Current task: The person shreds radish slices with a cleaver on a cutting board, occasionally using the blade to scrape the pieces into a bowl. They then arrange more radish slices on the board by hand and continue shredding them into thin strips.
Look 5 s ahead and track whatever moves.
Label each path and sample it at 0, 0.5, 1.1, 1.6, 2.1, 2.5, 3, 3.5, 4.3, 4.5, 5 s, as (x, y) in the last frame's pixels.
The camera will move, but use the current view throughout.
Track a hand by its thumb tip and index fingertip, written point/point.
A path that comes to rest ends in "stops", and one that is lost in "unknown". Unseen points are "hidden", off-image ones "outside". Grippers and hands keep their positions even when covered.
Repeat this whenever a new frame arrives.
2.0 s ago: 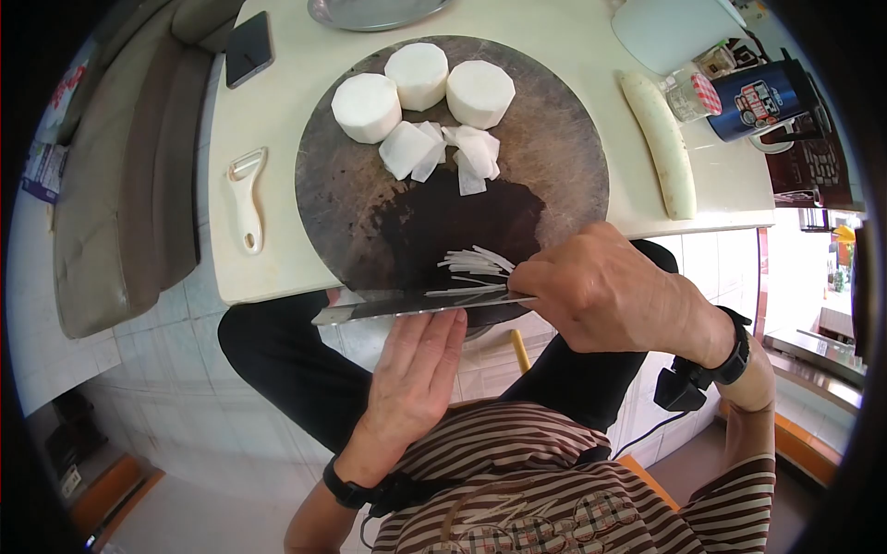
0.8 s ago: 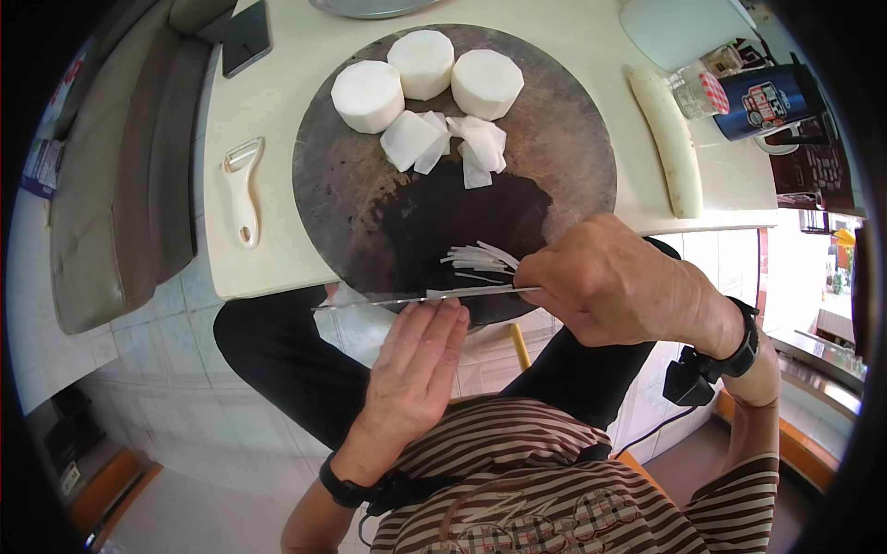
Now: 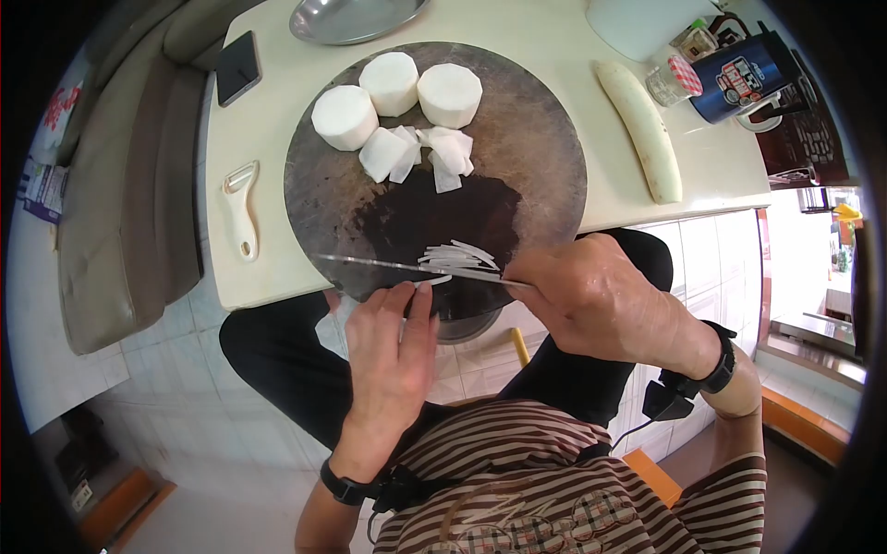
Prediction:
steel cleaver with black handle: (430, 269) (416, 287) (417, 274) (426, 269) (418, 292) (416, 299) (398, 265) (412, 287) (422, 291) (420, 289) (415, 283)
left hand: (424, 322)/(426, 283) (418, 326)/(425, 288) (434, 335)/(432, 289) (432, 337)/(430, 288) (434, 341)/(431, 298) (426, 343)/(433, 309) (431, 342)/(431, 297) (419, 333)/(432, 292) (420, 335)/(431, 296) (422, 336)/(432, 295) (430, 339)/(427, 296)
right hand: (523, 289)/(523, 282) (530, 295)/(528, 289) (533, 294)/(529, 284) (537, 289)/(533, 278) (545, 305)/(537, 294) (539, 313)/(530, 298) (506, 294)/(507, 286) (532, 306)/(530, 297) (531, 298)/(523, 289) (528, 299)/(522, 288) (536, 306)/(532, 293)

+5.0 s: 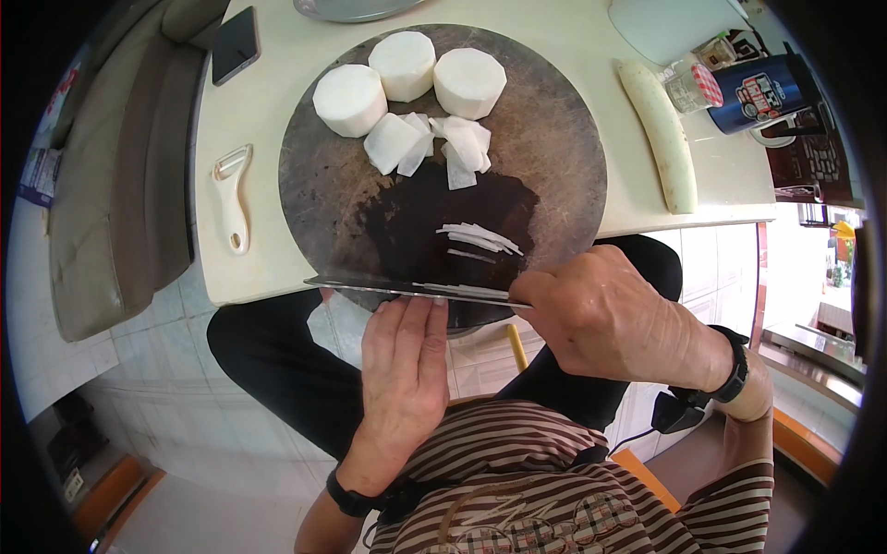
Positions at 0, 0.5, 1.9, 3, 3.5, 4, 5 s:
steel cleaver with black handle: (423, 289) (374, 303) (495, 272) (676, 217) (679, 217) (678, 219) (679, 224)
bunch of thin radish strips: (480, 238) (480, 238) hidden (498, 267) (488, 318) (507, 322) (507, 322)
left hand: (434, 347)/(434, 301) (432, 349)/(435, 307) (383, 269)/(450, 238) (508, 303)/(504, 253) (483, 331)/(504, 320) (479, 354)/(500, 340) (480, 346)/(497, 334)
right hand: (552, 320)/(549, 307) (492, 326)/(489, 318) (531, 337)/(514, 346) (685, 268)/(675, 283) (684, 267)/(676, 289) (682, 272)/(673, 289) (684, 274)/(676, 292)

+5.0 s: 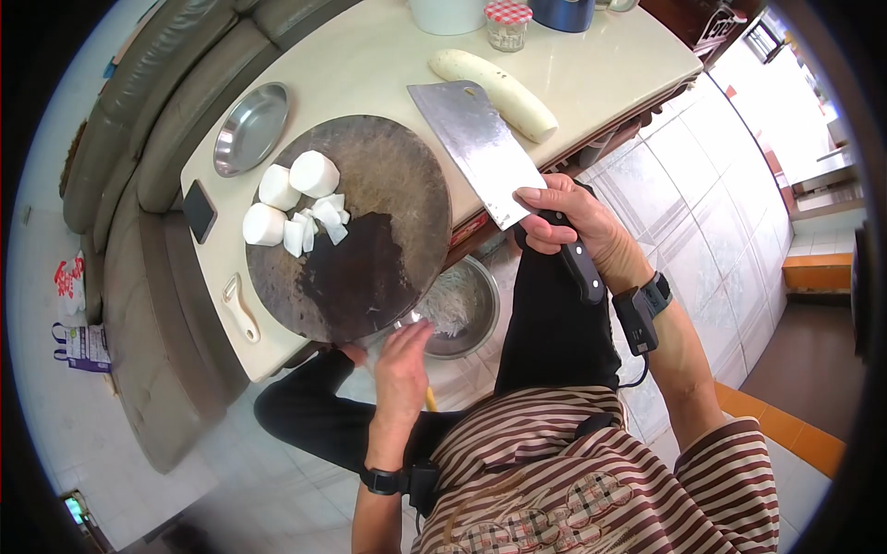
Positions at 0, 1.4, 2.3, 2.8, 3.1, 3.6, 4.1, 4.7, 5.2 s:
steel cleaver with black handle: (482, 157) (480, 160) (500, 147) (492, 151) (494, 153) (497, 150) (493, 154) (373, 320) (378, 324)
pile of white radish slices: (299, 234) (299, 234) (312, 231) (296, 270) (295, 268) (287, 263) (293, 273) stops
thin white radish slice: hidden hidden hidden hidden (333, 265) (350, 269) (356, 259) (387, 303) (391, 307)
left hand: (423, 340)/(428, 325) (359, 315)/(349, 305) (336, 243)/(325, 219) (285, 263)/(278, 249) (333, 275)/(315, 250) (327, 264)/(324, 246) (358, 294)/(357, 265) (403, 351)/(399, 332) (406, 363)/(401, 331)
right hand: (526, 189)/(529, 209) (522, 194)/(529, 218) (542, 185)/(543, 205) (537, 186)/(538, 206) (539, 188)/(533, 204) (541, 186)/(540, 204) (536, 192)/(533, 209) (465, 306)/(449, 286) (456, 295)/(439, 276)

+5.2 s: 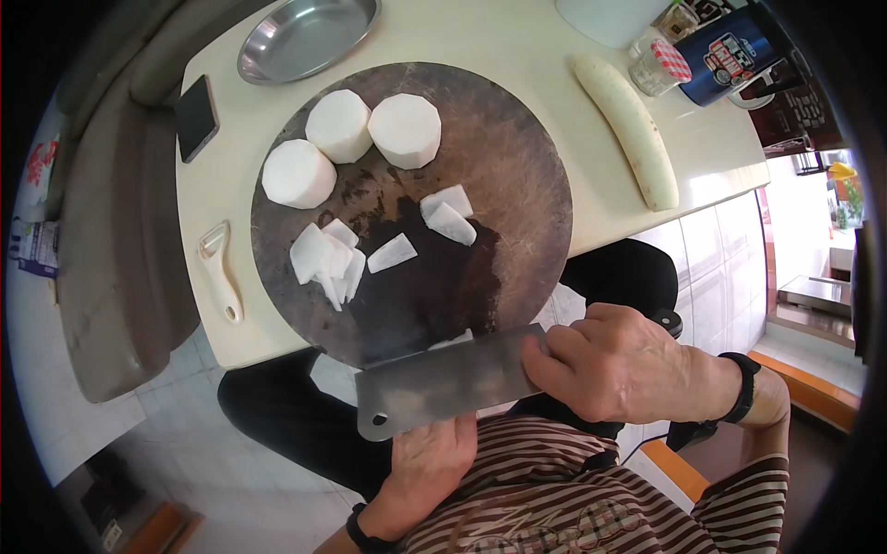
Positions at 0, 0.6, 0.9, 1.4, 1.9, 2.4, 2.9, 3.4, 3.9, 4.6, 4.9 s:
steel cleaver with black handle: (457, 379) (447, 376) (450, 380) (415, 382) (432, 388) (413, 372) (416, 383) (428, 382) (422, 385) (417, 388) (407, 384)
left hand: (454, 410)/(461, 377) (445, 412)/(451, 380) (445, 418)/(453, 381) (451, 411)/(455, 378) (452, 421)/(454, 393) (455, 417)/(454, 385) (453, 416)/(456, 387) (453, 416)/(456, 385) (457, 403)/(456, 376) stops
right hand: (568, 376)/(561, 352) (567, 383)/(552, 348) (567, 393)/(553, 357) (537, 387)/(539, 370) (555, 396)/(556, 383) (534, 385)/(537, 372) (534, 392)/(529, 379) (543, 398)/(548, 384) (542, 400)/(543, 385) (543, 398)/(538, 383) (525, 396)/(524, 382)

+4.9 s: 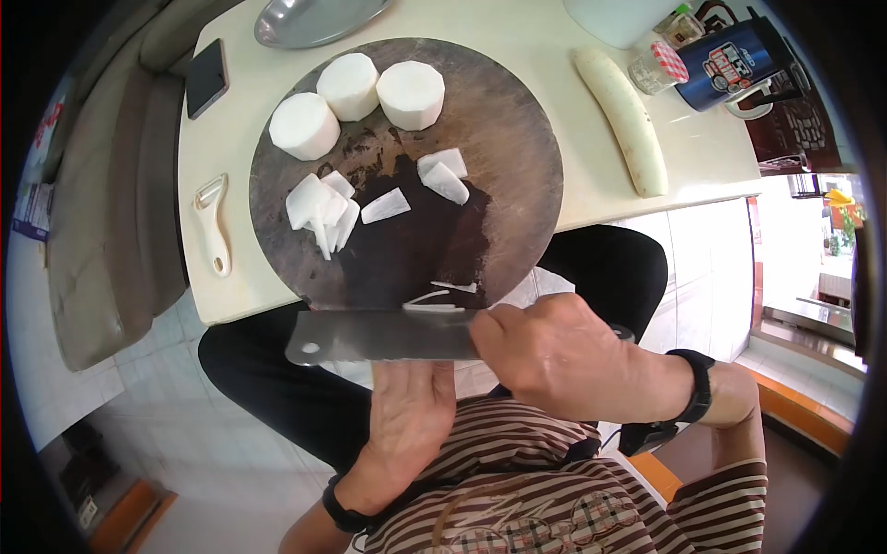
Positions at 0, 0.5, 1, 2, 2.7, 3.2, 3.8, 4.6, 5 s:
steel cleaver with black handle: (391, 335) (406, 332) (402, 333) (475, 218) (432, 292) (417, 334) (428, 291) (423, 332) (395, 322)
thin white radish slice: (385, 206) (385, 206) (385, 206) (389, 207) (301, 261) (292, 295) hidden hidden hidden
left hand: (443, 369)/(440, 336) (439, 370)/(436, 339) (436, 381)/(436, 334) (387, 235)/(392, 190) (290, 286)/(288, 272) (286, 313)/(277, 304) (435, 350)/(441, 325) (413, 351)/(422, 340) (413, 351)/(424, 337)
right hand: (510, 356)/(510, 341) (526, 352)/(522, 338) (530, 345)/(526, 336) (550, 296)/(565, 293) (551, 337)/(557, 325) (540, 359)/(533, 346) (553, 334)/(551, 322) (541, 369)/(542, 353) (517, 363)/(516, 345)

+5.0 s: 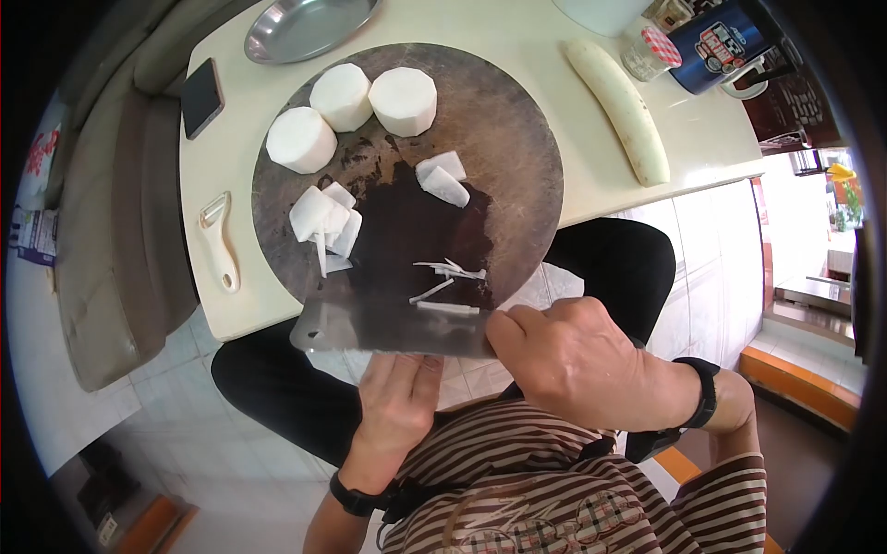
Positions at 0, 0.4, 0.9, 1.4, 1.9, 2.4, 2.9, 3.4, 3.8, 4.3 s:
steel cleaver with black handle: (402, 328) (392, 332) (405, 336) (408, 336) (388, 316) (376, 316) (378, 332) (395, 331) (391, 326) (374, 318)
right hand: (525, 362)/(523, 344) (514, 361)/(512, 347) (525, 366)/(526, 351) (527, 368)/(527, 354) (516, 358)/(512, 342) (494, 354)/(490, 343) (506, 358)/(498, 353) (517, 365)/(515, 355) (516, 365)/(511, 349) (496, 349)/(490, 347)

